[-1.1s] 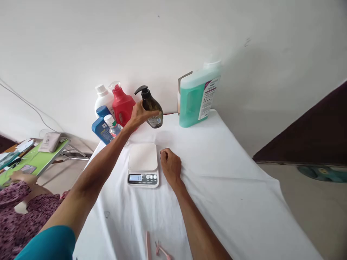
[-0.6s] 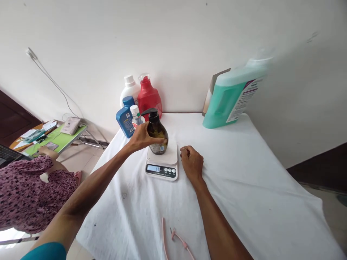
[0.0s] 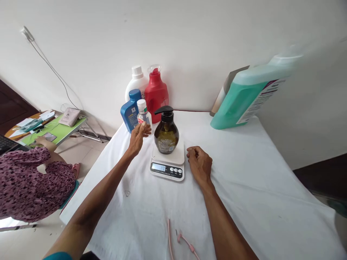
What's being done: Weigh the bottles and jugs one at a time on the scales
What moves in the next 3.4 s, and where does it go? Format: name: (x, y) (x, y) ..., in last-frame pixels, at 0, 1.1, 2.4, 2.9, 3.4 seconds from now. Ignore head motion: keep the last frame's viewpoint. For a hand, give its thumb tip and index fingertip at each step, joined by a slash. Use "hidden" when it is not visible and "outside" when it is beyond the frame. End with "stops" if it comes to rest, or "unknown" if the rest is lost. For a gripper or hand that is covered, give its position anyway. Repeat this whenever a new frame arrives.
dark olive pump bottle: (166, 135) (166, 135) (166, 135) (166, 134) (126, 129)
left hand: (145, 122)/(151, 128) (148, 138)/(148, 144) (153, 138)/(148, 130) (175, 146)/(165, 134) (134, 134)/(126, 129)

